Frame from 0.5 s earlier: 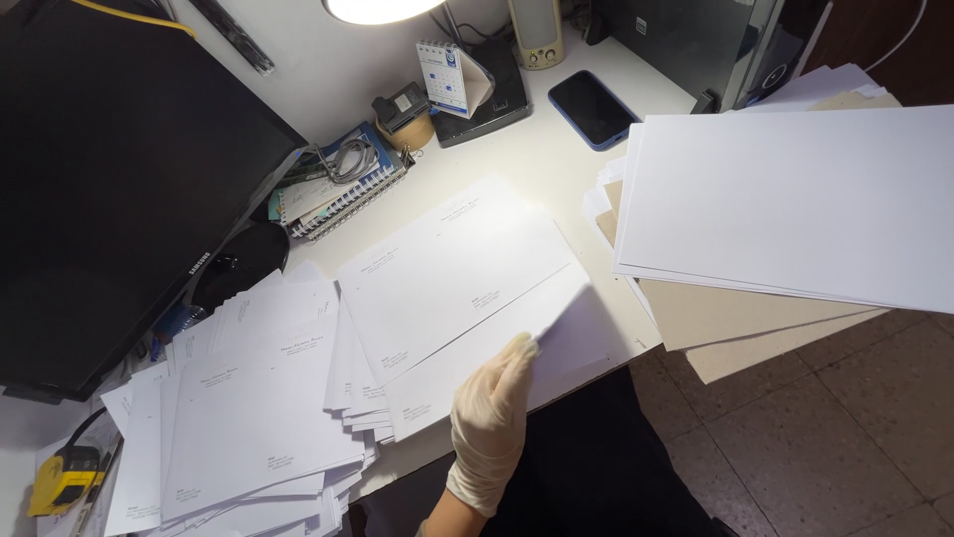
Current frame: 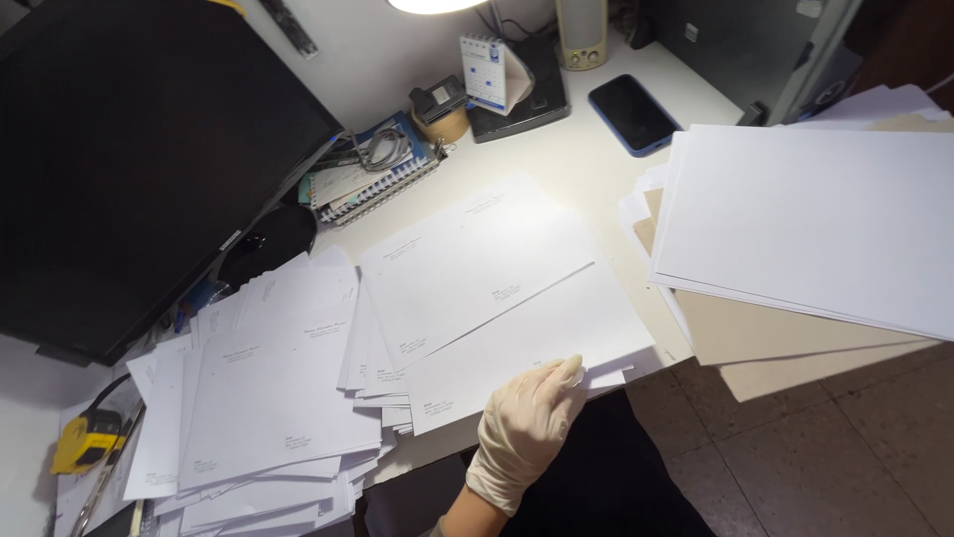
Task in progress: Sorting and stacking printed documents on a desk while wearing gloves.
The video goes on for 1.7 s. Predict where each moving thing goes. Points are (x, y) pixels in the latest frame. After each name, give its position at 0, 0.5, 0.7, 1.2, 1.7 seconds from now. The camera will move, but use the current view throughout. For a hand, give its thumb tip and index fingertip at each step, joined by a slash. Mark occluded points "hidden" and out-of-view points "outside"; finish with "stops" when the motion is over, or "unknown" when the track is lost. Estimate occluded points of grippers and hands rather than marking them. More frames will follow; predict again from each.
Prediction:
stack of printed white sheets: (499, 309) (488, 321) (490, 323) (522, 354) (466, 352)
left hand: (570, 382)/(571, 358) (546, 422)/(538, 430) (540, 430)/(539, 462) (509, 445)/(489, 378) (372, 384)/(302, 310)

